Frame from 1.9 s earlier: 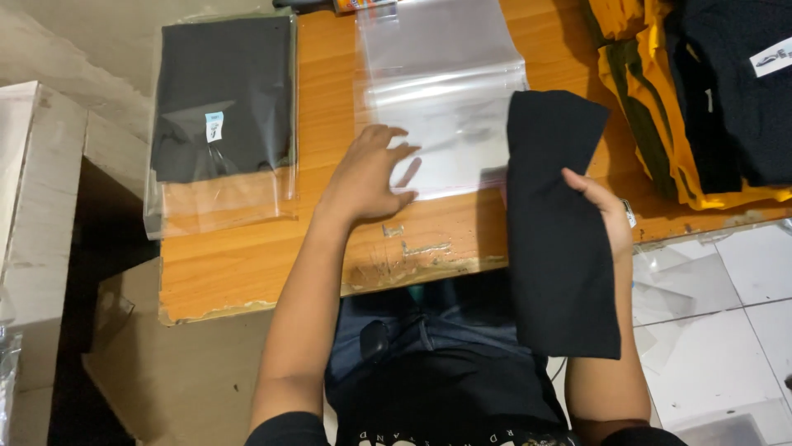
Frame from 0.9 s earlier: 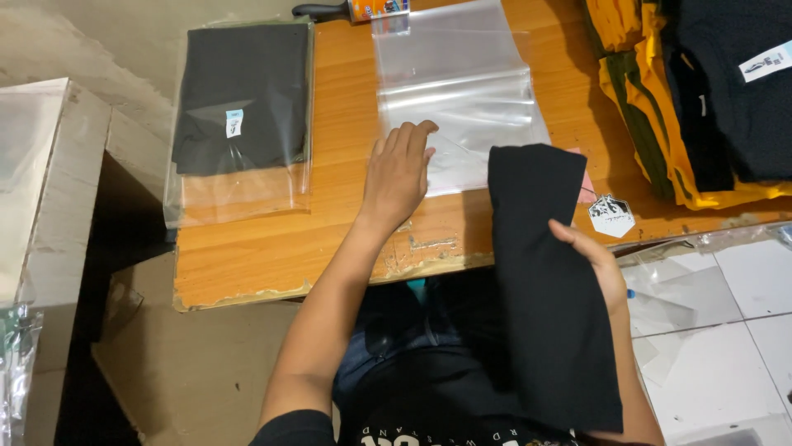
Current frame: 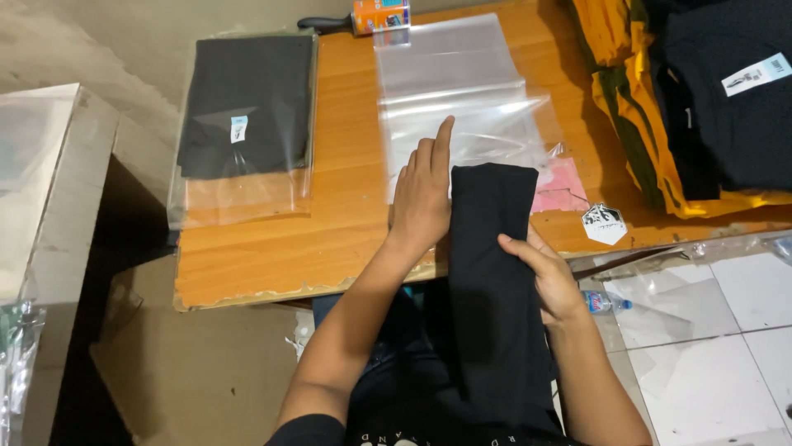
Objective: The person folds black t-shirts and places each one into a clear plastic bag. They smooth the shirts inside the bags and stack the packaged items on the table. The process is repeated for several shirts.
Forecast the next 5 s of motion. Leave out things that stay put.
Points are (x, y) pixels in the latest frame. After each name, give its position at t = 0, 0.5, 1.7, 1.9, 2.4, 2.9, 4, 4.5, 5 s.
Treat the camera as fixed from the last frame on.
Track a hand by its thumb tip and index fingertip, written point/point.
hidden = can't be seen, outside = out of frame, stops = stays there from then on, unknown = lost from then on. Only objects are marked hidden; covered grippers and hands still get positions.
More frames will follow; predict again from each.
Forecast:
black t-shirt: (495, 282) (499, 265) (473, 252) (480, 242) (492, 217) (504, 169) (480, 194) (472, 181) (484, 191)
clear plastic bag: (470, 149) (477, 141) (501, 127) (495, 157) (504, 184) (520, 187) (492, 194) (486, 188) (487, 196)
left hand: (440, 191)/(447, 123) (455, 179)/(481, 159) (451, 179)/(371, 157) (472, 208)/(379, 157) (483, 244)/(413, 186) (504, 314)/(466, 231) (432, 186)/(436, 194) (417, 189)/(425, 195) (413, 194)/(421, 200)
right hand: (502, 240)/(502, 208) (509, 223)/(513, 190) (479, 204)/(475, 177) (483, 200)/(481, 181) (505, 180)/(499, 166) (534, 123)/(523, 123) (462, 149)/(468, 111) (461, 205)/(480, 162) (436, 183)/(439, 151)

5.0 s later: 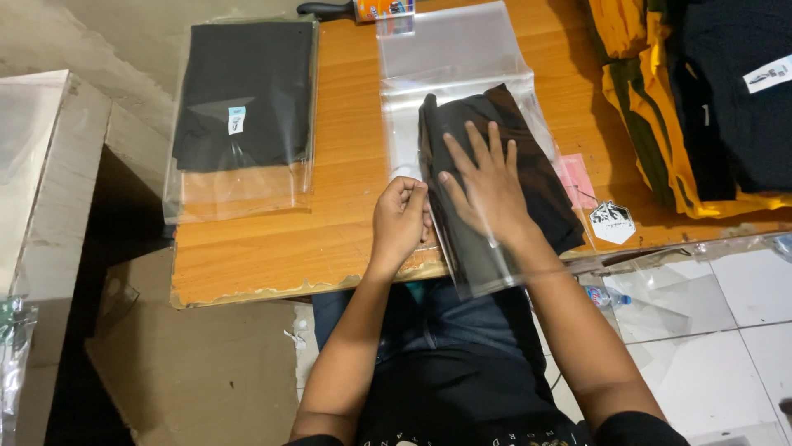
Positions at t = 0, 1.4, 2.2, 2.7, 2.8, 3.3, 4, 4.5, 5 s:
black t-shirt: (495, 183) (491, 182) (481, 180) (475, 177) (476, 176) (457, 184) (462, 183) (479, 123) outside
clear plastic bag: (497, 188) (491, 188) (486, 186) (481, 186) (480, 185) (460, 191) (462, 191) (482, 113) outside
left hand: (421, 186)/(429, 192) (421, 198)/(413, 177) (411, 199)/(408, 179) (404, 199)/(406, 174) (403, 198)/(407, 175) (373, 211)/(388, 199) (386, 248)/(391, 250) (388, 85)/(387, 88) outside
right hand: (446, 174)/(449, 141) (443, 198)/(478, 153) (478, 254)/(519, 211) (447, 246)/(512, 182) (455, 260)/(511, 195) (570, 254)/(568, 247) (543, 255)/(542, 241) (595, 144)/(583, 138) outside

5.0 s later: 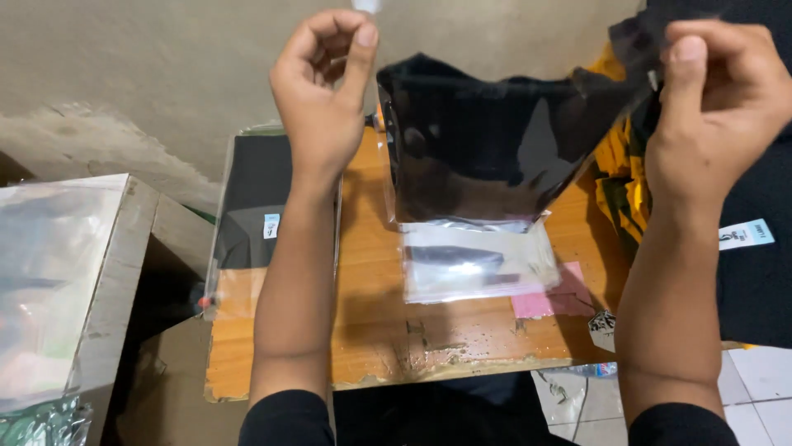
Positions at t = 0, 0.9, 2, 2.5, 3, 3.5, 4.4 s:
black t-shirt: (489, 142) (462, 253) (464, 256) (462, 254) (438, 245) (291, 204) (277, 188)
clear plastic bag: (495, 124) (463, 276) (465, 279) (464, 276) (434, 265) (290, 227) (278, 205)
left hand: (369, 34)/(363, 33) (385, 346)/(394, 328) (467, 228)/(444, 190) (408, 246)/(389, 234) (388, 235)/(383, 227) (232, 206)/(224, 202) (215, 205)/(217, 202)
right hand: (686, 37)/(663, 40) (548, 342)/(530, 325) (462, 231)/(472, 185) (525, 243)/(535, 235) (486, 262)/(490, 255) (343, 205)/(356, 189) (330, 184)/(340, 176)

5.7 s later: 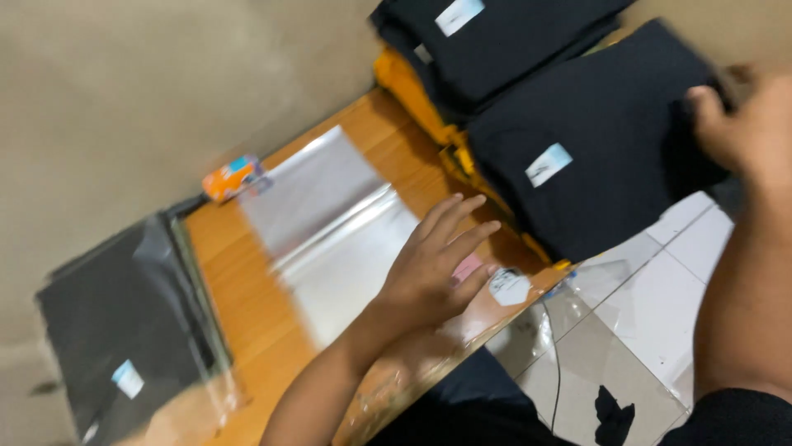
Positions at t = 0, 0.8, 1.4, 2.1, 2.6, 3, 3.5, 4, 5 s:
black t-shirt: (594, 142) (611, 144) (546, 202) (378, 262) (375, 266) (384, 262) (386, 258) (380, 257) (393, 258)
left hand: (494, 268)/(495, 229) (575, 231)/(575, 188) (423, 218)/(426, 180) (316, 294)/(310, 283) (327, 240)/(323, 211) (339, 215)/(320, 198) (301, 204)/(298, 197) (325, 305)/(307, 294) (351, 290)/(298, 235)
right hand: (698, 89)/(730, 73) (690, 75)/(724, 66) (555, 124)/(576, 75) (354, 200)/(356, 178) (353, 215)/(349, 182) (355, 213)/(353, 184) (392, 181)/(401, 171) (428, 238)/(453, 213) (427, 233)/(417, 205)

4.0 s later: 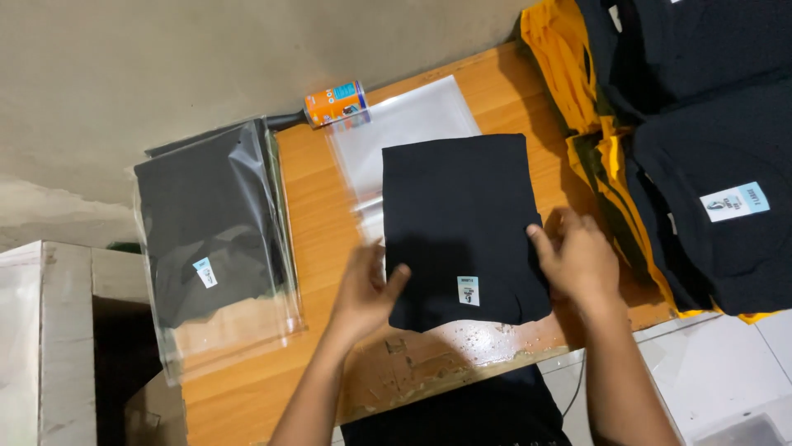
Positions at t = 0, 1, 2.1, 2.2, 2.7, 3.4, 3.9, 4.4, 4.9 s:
black t-shirt: (462, 232) (474, 239) (484, 249) (497, 244) (475, 292) (577, 304) (573, 334) (520, 347) (516, 334)
clear plastic bag: (427, 242) (427, 242) (427, 242) (427, 242) (427, 242) (441, 232) (438, 235) (446, 226) (444, 221)
left hand: (404, 267)/(385, 248) (432, 260)/(392, 187) (491, 259)/(479, 216) (476, 244)/(454, 205) (461, 213)/(447, 196) (451, 294)/(443, 263) (418, 259)/(429, 245) (439, 246)/(425, 208) (431, 236)/(433, 225)
right hand: (526, 231)/(559, 211) (530, 227)/(523, 191) (502, 283)/(504, 218) (519, 284)/(518, 219) (518, 342)/(487, 275) (589, 253)/(590, 227) (575, 283)/(567, 249) (500, 300)/(495, 267) (509, 289)/(503, 258)

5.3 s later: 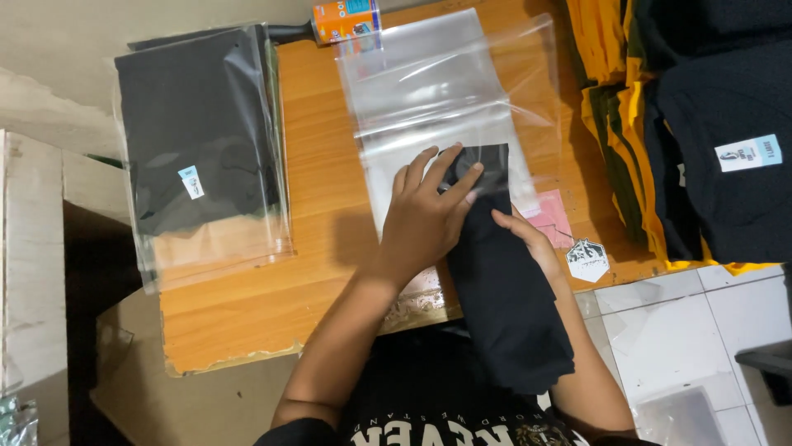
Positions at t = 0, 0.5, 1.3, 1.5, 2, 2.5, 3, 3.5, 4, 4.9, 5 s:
black t-shirt: (505, 270) (488, 277) (474, 276) (456, 273) (465, 273) (467, 274) (504, 289) (488, 276) (492, 269) (493, 254) (495, 248)
clear plastic bag: (455, 111) (460, 110) (468, 140) (457, 134) (457, 159) (467, 152) (471, 152) (476, 158) (480, 165) (501, 159) (495, 151)
left hand: (472, 196)/(479, 168) (441, 161)/(339, 133) (425, 166)/(381, 160) (410, 155)/(396, 162) (416, 174)/(396, 152) (419, 185)/(397, 164) (435, 190)/(413, 165) (436, 196)/(443, 179) (474, 240)/(460, 220) (471, 240)/(451, 205) (448, 183)/(450, 191)
right hand: (506, 223)/(502, 199) (486, 230)/(477, 200) (479, 230)/(476, 197) (465, 237)/(463, 200) (468, 242)/(456, 206) (472, 240)/(467, 196) (505, 241)/(497, 226) (493, 239)/(486, 212) (507, 221)/(506, 189) (514, 207)/(510, 182) (519, 215)/(514, 195)

